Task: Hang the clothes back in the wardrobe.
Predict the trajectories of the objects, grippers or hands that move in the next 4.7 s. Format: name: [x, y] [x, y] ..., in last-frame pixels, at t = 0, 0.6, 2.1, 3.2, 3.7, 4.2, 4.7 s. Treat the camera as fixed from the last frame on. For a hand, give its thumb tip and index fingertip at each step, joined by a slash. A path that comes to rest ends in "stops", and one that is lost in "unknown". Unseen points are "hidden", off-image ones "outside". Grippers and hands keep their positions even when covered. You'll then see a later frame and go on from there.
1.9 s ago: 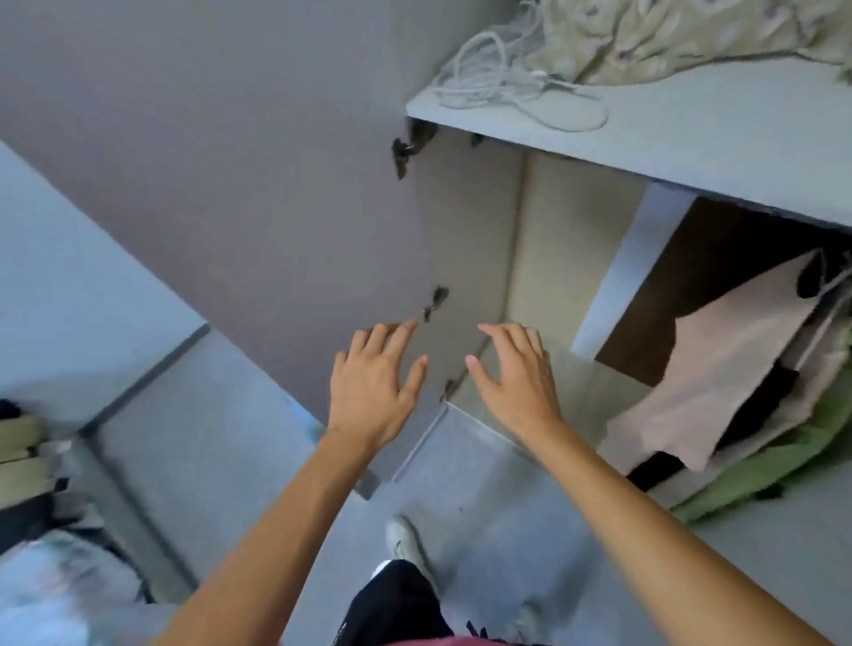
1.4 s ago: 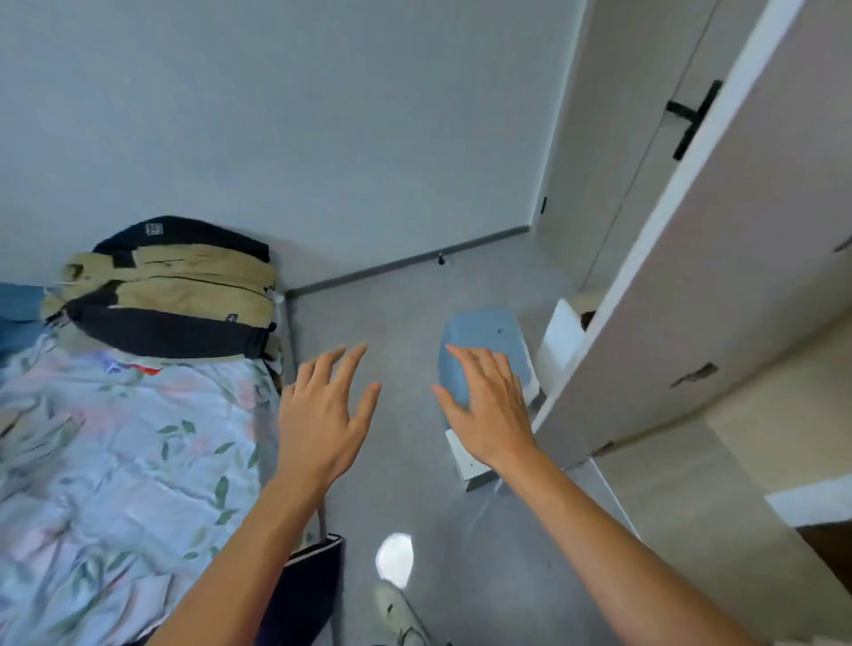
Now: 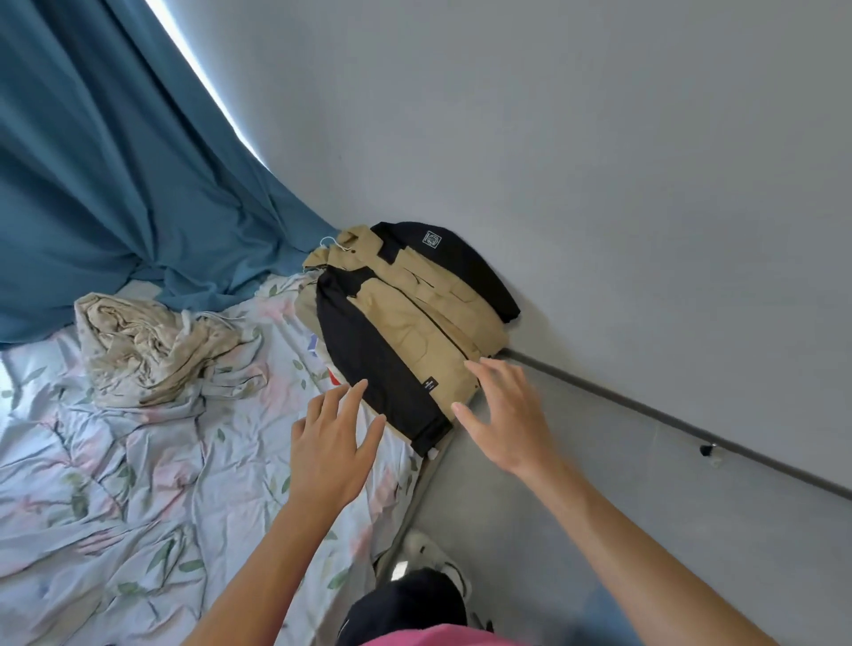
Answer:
tan and black jacket: [410, 320] [410, 320] [403, 299] [390, 290] [398, 306] [393, 310] [392, 312]
khaki zip jacket: [307, 306] [307, 306] [307, 306] [307, 306] [307, 306] [378, 260] [382, 256]
left hand: [379, 415]/[364, 386] [347, 260]/[330, 250] [345, 274]/[337, 284] [340, 281]/[335, 287] [340, 285]/[340, 299] [327, 291]/[326, 298] [329, 292]/[326, 298]
right hand: [457, 401]/[469, 364] [398, 248]/[403, 226] [377, 252]/[380, 240] [338, 238]/[348, 246] [349, 231]/[350, 234] [365, 245]/[359, 241] [352, 242]/[357, 246]

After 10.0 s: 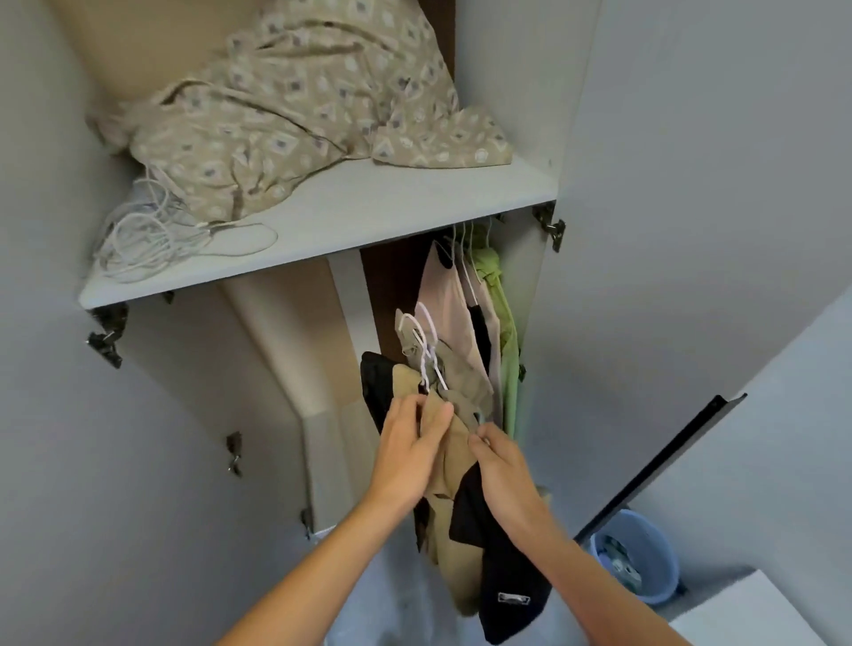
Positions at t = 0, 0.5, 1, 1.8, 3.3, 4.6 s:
tan and black jacket: [453, 506] [393, 449] [397, 412] [410, 360] [449, 342] hidden
khaki zip jacket: [459, 380] [434, 368] [436, 397] [452, 362] [459, 280] hidden
left hand: [446, 404]/[445, 412] [394, 352]/[408, 357] [378, 327]/[382, 340] [379, 281]/[373, 282] [404, 330]/[387, 304] unknown
right hand: [474, 437]/[473, 460] [443, 381]/[439, 396] [427, 354]/[429, 368] [429, 294]/[426, 304] [443, 317]/[444, 304] outside

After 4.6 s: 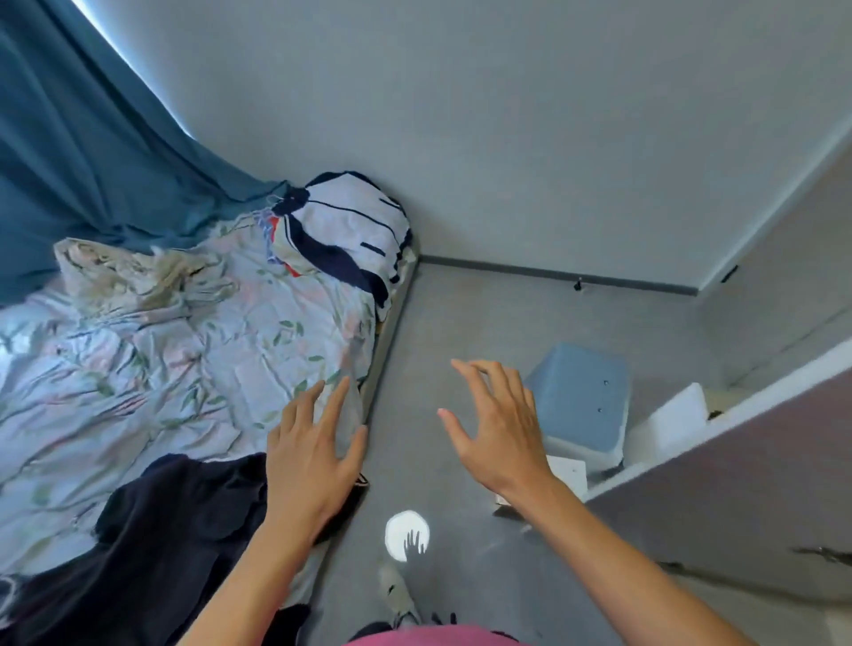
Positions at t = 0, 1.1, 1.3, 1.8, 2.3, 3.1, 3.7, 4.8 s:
white and navy jacket: [346, 229] [346, 229] [346, 229] [346, 229] [346, 229] [344, 224] [342, 212] [340, 142]
cream white top: hidden [281, 244] [281, 244] [281, 244] [281, 244] [281, 244] [281, 244] [378, 180]
left hand: [361, 428]/[344, 381] [326, 179]/[312, 168] [321, 155]/[307, 147] [300, 126]/[286, 123] [304, 148]/[289, 154] [295, 207]/[284, 220] [292, 197]/[290, 204] [313, 118]/[309, 117]
right hand: [445, 410]/[456, 364] [371, 166]/[374, 152] [359, 146]/[361, 136] [336, 117]/[335, 109] [327, 138]/[321, 136] [313, 189]/[312, 187] [311, 175]/[317, 173] [309, 94]/[316, 97]

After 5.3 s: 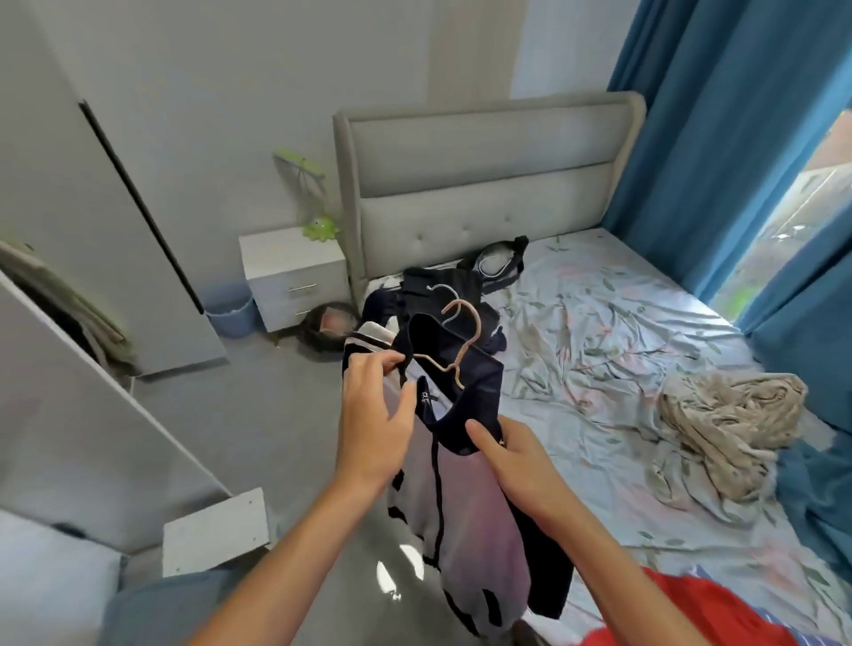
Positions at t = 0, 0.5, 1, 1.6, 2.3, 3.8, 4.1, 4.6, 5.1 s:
white and navy jacket: [466, 506] [335, 425] [295, 337] [210, 258] [108, 229] outside outside outside outside
cream white top: hidden hidden hidden hidden [88, 210] outside outside outside outside
left hand: [411, 381]/[409, 361] [312, 312]/[299, 320] [242, 252]/[236, 262] [152, 199]/[153, 213] [28, 198]/[24, 194] outside outside outside outside
right hand: [471, 418]/[459, 434] [318, 328]/[309, 348] [253, 266]/[246, 273] [175, 207]/[167, 229] [82, 188]/[97, 194] outside outside outside outside

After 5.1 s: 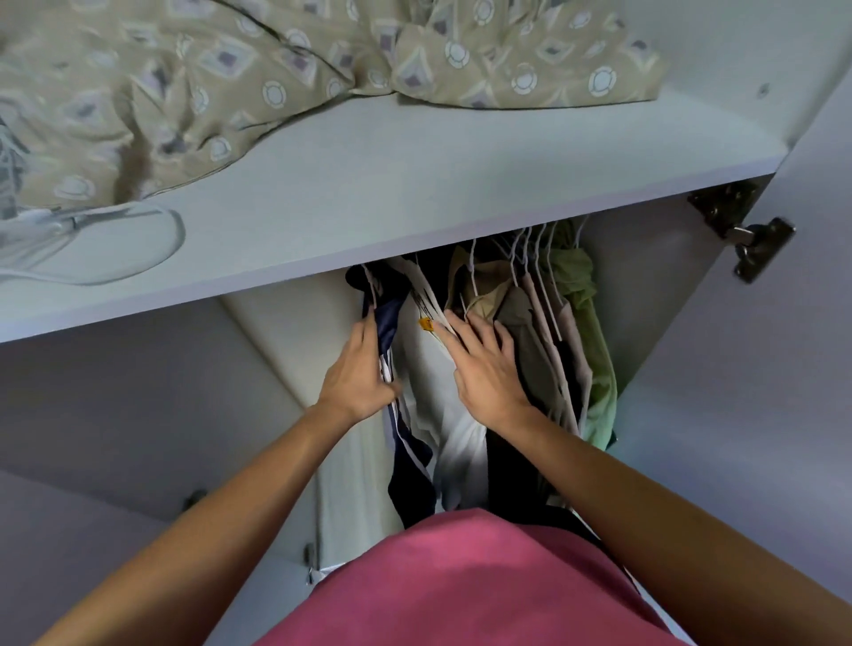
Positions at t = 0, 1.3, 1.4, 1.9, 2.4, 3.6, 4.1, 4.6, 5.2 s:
white and navy jacket: [403, 420] [405, 379] [405, 379] hidden hidden hidden hidden hidden hidden
left hand: [402, 382]/[380, 311] outside outside unknown
right hand: [468, 371]/[443, 322] [233, 576]/[198, 529] outside unknown

